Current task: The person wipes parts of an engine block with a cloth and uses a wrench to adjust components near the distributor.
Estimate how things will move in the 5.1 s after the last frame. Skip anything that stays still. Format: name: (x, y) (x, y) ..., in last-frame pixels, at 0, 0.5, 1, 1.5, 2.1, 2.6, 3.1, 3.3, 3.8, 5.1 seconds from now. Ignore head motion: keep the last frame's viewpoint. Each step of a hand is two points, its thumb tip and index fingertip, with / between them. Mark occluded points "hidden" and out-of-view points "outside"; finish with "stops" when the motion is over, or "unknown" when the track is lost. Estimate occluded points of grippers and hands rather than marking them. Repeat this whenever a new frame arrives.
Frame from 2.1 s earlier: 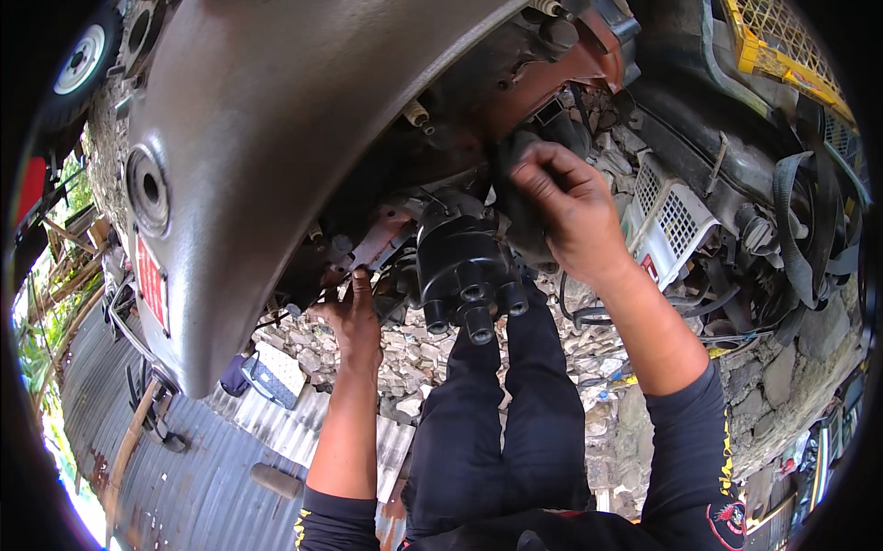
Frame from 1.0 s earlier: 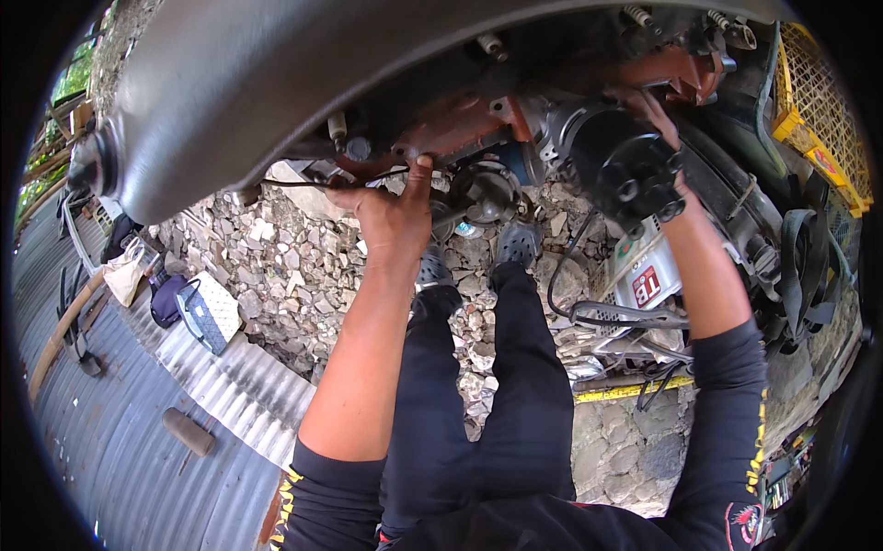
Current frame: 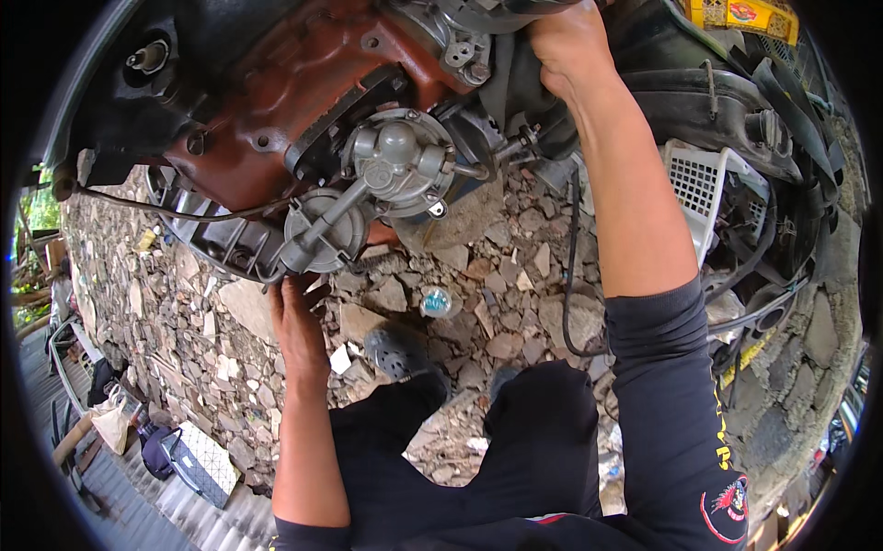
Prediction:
dark grey-green cloth: (521, 80) (500, 80) (484, 112) (481, 106) (494, 145) (467, 121) (470, 117) (505, 86) (536, 87) (484, 96)
left hand: (285, 274)/(295, 266) (200, 298)/(202, 271) (202, 228)/(186, 236) (212, 228)/(188, 235) (207, 227)/(184, 234) (205, 227)/(184, 230) (203, 228)/(180, 236) (205, 228)/(184, 236) (209, 232)/(180, 237) (180, 235)/(177, 224)
right hand: outside outside (481, 20)/(490, 23) (453, 49)/outside (488, 80)/(525, 66) (445, 93)/(460, 87) (453, 84)/(475, 107) (511, 66)/(487, 62) (476, 65)/(489, 35) (503, 31)/(464, 26)

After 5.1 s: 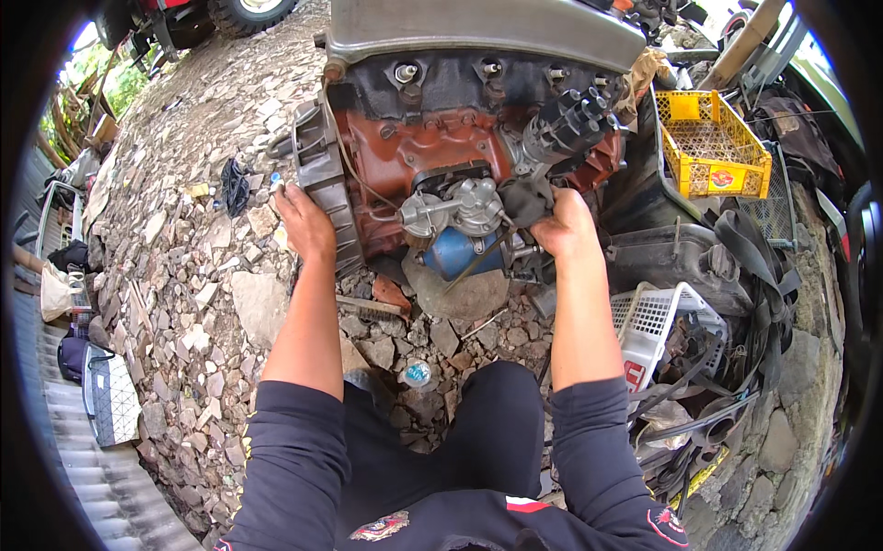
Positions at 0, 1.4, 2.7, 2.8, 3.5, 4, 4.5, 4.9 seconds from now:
dark grey-green cloth: (526, 201) (537, 286) stops
slim silver metal tool: (483, 325) (478, 327) (598, 197) (599, 196) (566, 189) (551, 176) (592, 193) (592, 184)
left hand: (291, 186)/(281, 182) (276, 192)/(273, 201) (289, 186)/(287, 195) stops
right hand: (546, 174)/(526, 164) (484, 336)/(480, 332) (576, 188)/(570, 178) (576, 188)/(569, 178) (545, 181)/(541, 179) (532, 173)/(531, 174) (580, 189)/(573, 183) (577, 181)/(568, 177)

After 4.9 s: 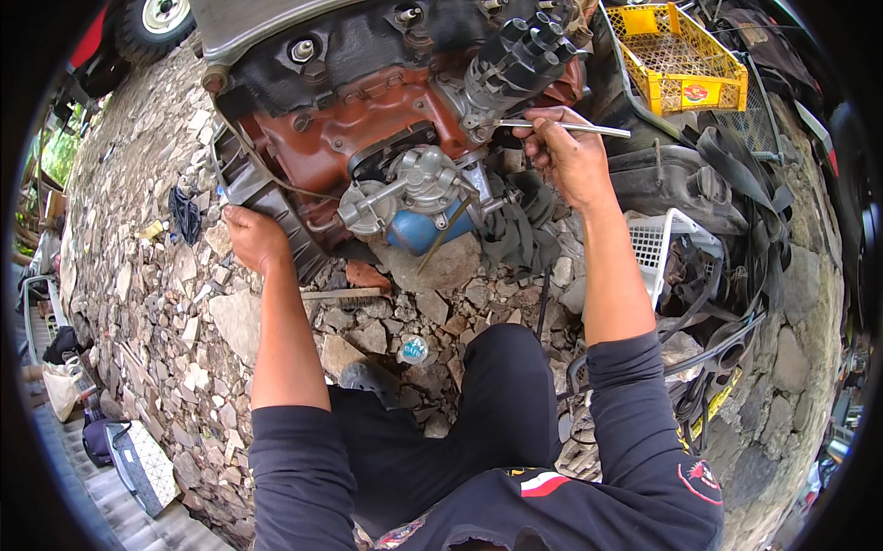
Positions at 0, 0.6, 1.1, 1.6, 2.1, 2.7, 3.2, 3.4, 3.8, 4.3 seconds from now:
slim silver metal tool: (563, 127) (565, 111) (564, 112) (517, 126) (542, 129) (555, 160) (518, 190) (554, 198) (529, 189) (534, 208)
right hand: (541, 120)/(529, 117) (533, 115)/(528, 109) (528, 119)/(522, 115) (495, 125)/(499, 124) (505, 122)/(508, 124) (510, 136)/(510, 143) (503, 180)/(499, 165) (522, 187)/(520, 170) (512, 177)/(508, 163) (514, 187)/(510, 176)

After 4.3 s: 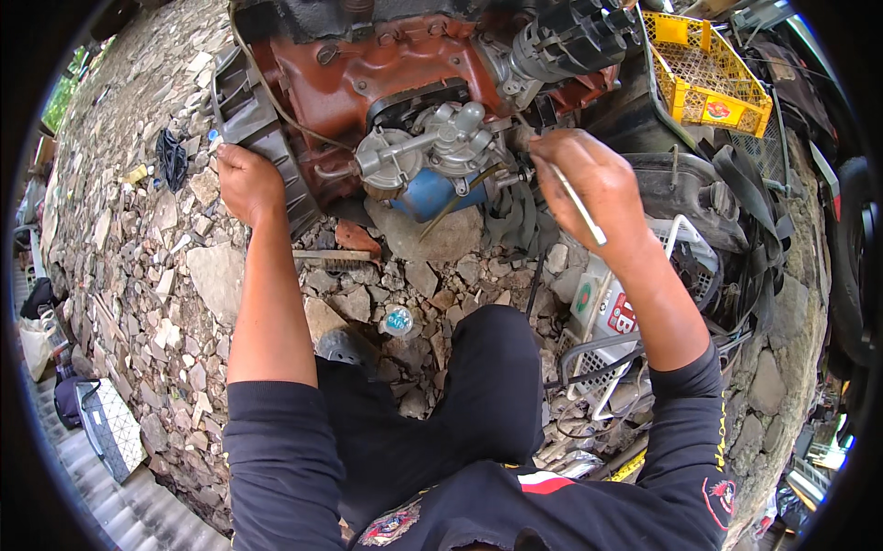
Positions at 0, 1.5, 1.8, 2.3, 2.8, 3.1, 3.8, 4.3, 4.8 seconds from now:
slim silver metal tool: (566, 186) (571, 120) (604, 121) (595, 120) (593, 130) (591, 120) (590, 125) (573, 139) (583, 154)
left hand: (222, 143)/(228, 148) (220, 143)/(227, 151) (222, 144)/(228, 153) (218, 144)/(225, 154) (210, 147)/(216, 158) (206, 145)/(213, 160) (203, 144)/(207, 158) stops
right hand: (547, 161)/(546, 148) (533, 104)/(533, 107) (565, 100)/(564, 105) (558, 101)/(558, 105) (570, 112)/(565, 113) (563, 105)/(558, 103) (571, 106)/(566, 104) (556, 116)/(552, 116) (574, 118)/(557, 118)

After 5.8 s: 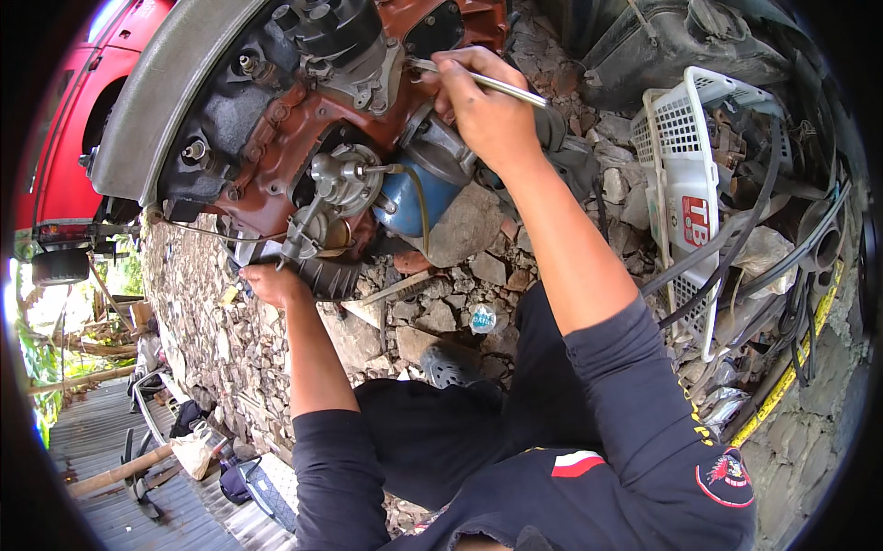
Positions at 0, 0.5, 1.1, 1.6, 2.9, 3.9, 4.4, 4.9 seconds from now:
slim silver metal tool: (480, 80) (476, 137) (478, 53) (461, 37) (471, 99) (317, 185) (345, 176) (532, 174)
left hand: (255, 268)/(240, 275) (239, 272)/(255, 275) (237, 269)/(260, 278) (240, 268)/(261, 280) (241, 269)/(252, 267) (243, 262)/(261, 254) (242, 265)/(262, 254) (241, 266)/(256, 260)
right hand: (439, 75)/(428, 80) (449, 112)/(436, 118) (451, 45)/(445, 40) (438, 31)/(438, 30) (460, 89)/(439, 83) (428, 57)/(412, 53) (471, 46)/(456, 35) (561, 151)/(563, 159)

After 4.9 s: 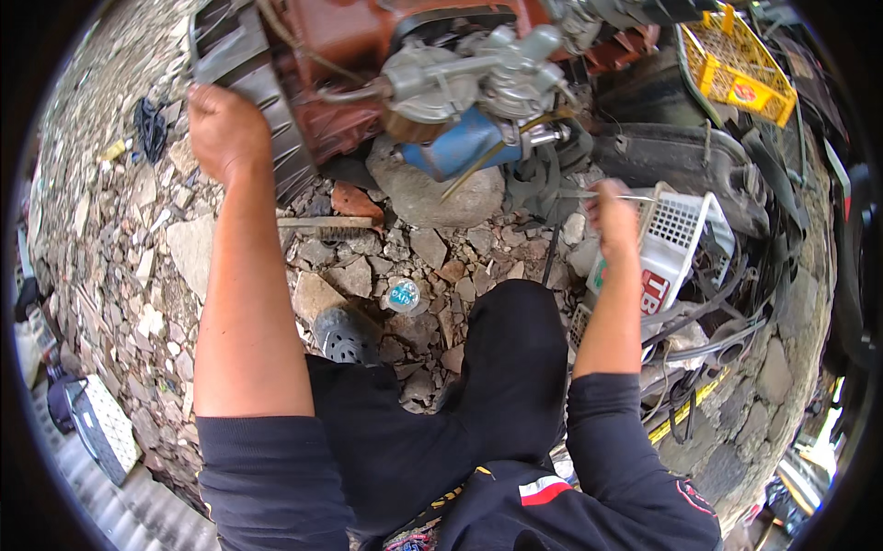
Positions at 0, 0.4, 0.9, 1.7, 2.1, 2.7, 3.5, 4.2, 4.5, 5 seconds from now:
dark grey-green cloth: (544, 179) (544, 179) (585, 167) (554, 89) (578, 96) (566, 80) (547, 101) (529, 125) (546, 120) (552, 52)
slim silver metal tool: (604, 196) (509, 219) stops
right hand: (596, 185)/(590, 191) (547, 206)/(553, 208) (643, 136)/(627, 128) (585, 26)/(587, 9) (599, 36)/(597, 20) (587, 46)/(579, 35) (584, 80)/(588, 61) (564, 89)/(546, 32) (574, 99)/(553, 39) (595, 70)/outside

